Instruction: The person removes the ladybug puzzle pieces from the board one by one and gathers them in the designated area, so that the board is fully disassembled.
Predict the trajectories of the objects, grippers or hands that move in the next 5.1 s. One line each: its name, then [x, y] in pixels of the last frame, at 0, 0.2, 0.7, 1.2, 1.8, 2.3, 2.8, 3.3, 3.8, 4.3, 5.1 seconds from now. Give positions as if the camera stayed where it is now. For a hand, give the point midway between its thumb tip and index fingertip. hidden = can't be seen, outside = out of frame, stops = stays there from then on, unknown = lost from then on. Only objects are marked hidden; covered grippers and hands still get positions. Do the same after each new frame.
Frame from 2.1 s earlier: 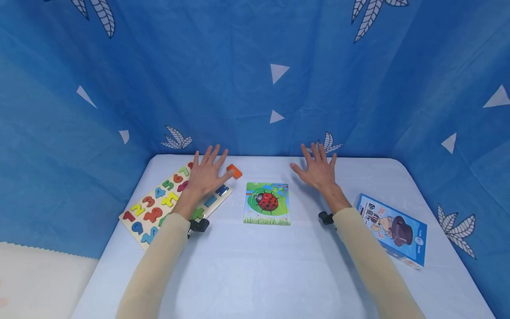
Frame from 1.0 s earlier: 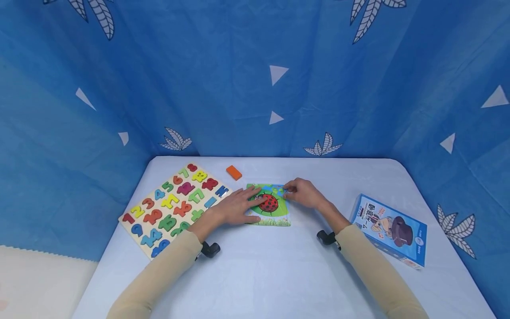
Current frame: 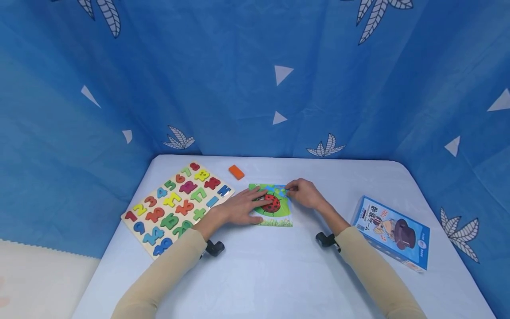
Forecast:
blue and green corner puzzle piece: [283, 191] [283, 191] [283, 191] [282, 191] [282, 191] [281, 191] [282, 190] [305, 188] [326, 191] [331, 190] [333, 190]
right hand: [287, 192] [287, 191] [286, 189] [284, 188] [283, 188] [283, 187] [285, 186] [309, 182] [329, 186] [335, 186] [339, 188]

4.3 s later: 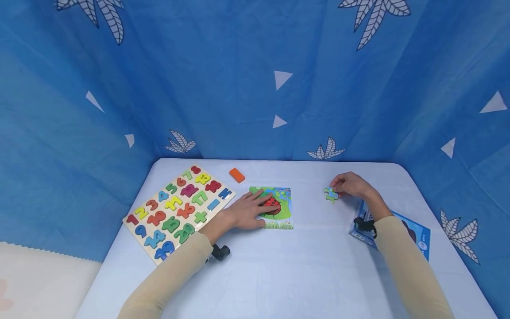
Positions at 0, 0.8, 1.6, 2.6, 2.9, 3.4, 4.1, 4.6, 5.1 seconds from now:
right hand: [335, 189] [339, 192] [339, 192] [306, 184] [290, 190] [279, 196] stops

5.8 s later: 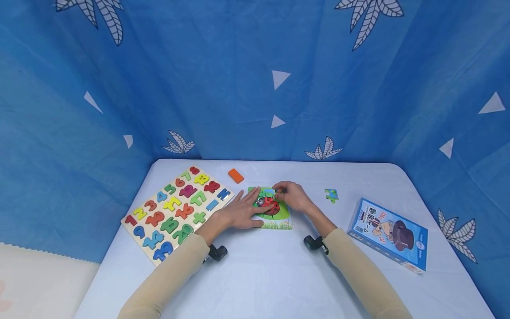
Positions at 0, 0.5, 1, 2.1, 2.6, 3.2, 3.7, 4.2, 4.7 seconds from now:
blue, green and red edge puzzle piece: [269, 192] [269, 193] [273, 191] [312, 190] [315, 192] stops
right hand: [274, 193] [274, 193] [279, 189] [317, 186] stops

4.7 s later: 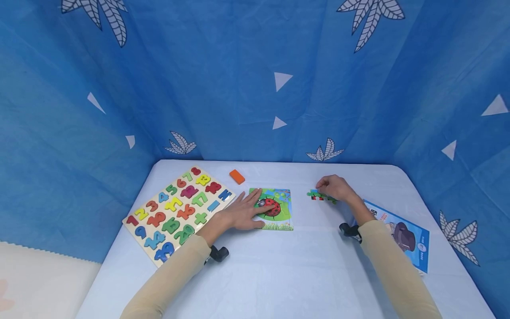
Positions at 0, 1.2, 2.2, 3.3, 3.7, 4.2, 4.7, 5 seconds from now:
left hand: [269, 216] [261, 207] stops
right hand: [319, 189] [284, 195] [265, 199] [263, 199] [261, 197] [259, 193] stops

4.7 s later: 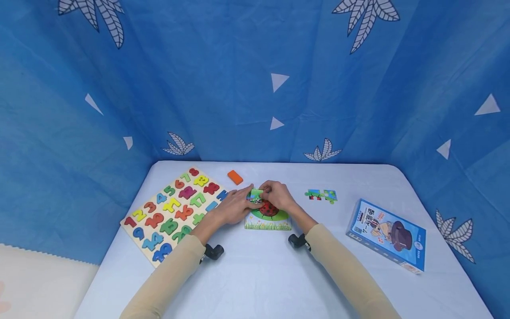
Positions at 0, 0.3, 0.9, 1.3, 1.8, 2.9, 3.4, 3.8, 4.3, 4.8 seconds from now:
green corner puzzle piece with ladybug head: [256, 195] [256, 194] [262, 192] [278, 189] [291, 190] [299, 193] [299, 193] [300, 193] [300, 193] [300, 198]
right hand: [259, 193] [259, 192] [266, 188] [280, 184] [295, 187] [301, 189] [301, 190] [302, 190] [302, 190] [294, 196]

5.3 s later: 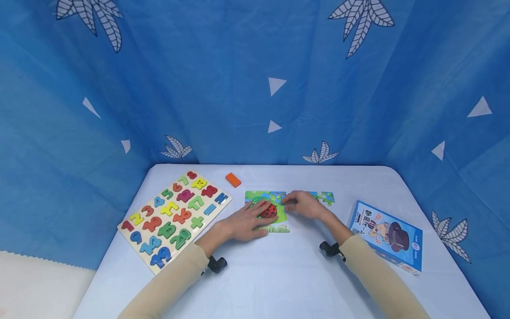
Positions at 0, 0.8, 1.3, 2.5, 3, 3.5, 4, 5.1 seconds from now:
green and red spotted edge puzzle piece: [280, 211] [280, 211] [280, 210] [280, 209] [283, 206] [312, 207] [329, 212] [331, 210]
right hand: [283, 207] [278, 208] [276, 210] [275, 210] [281, 204] [311, 206] [329, 212] [330, 212]

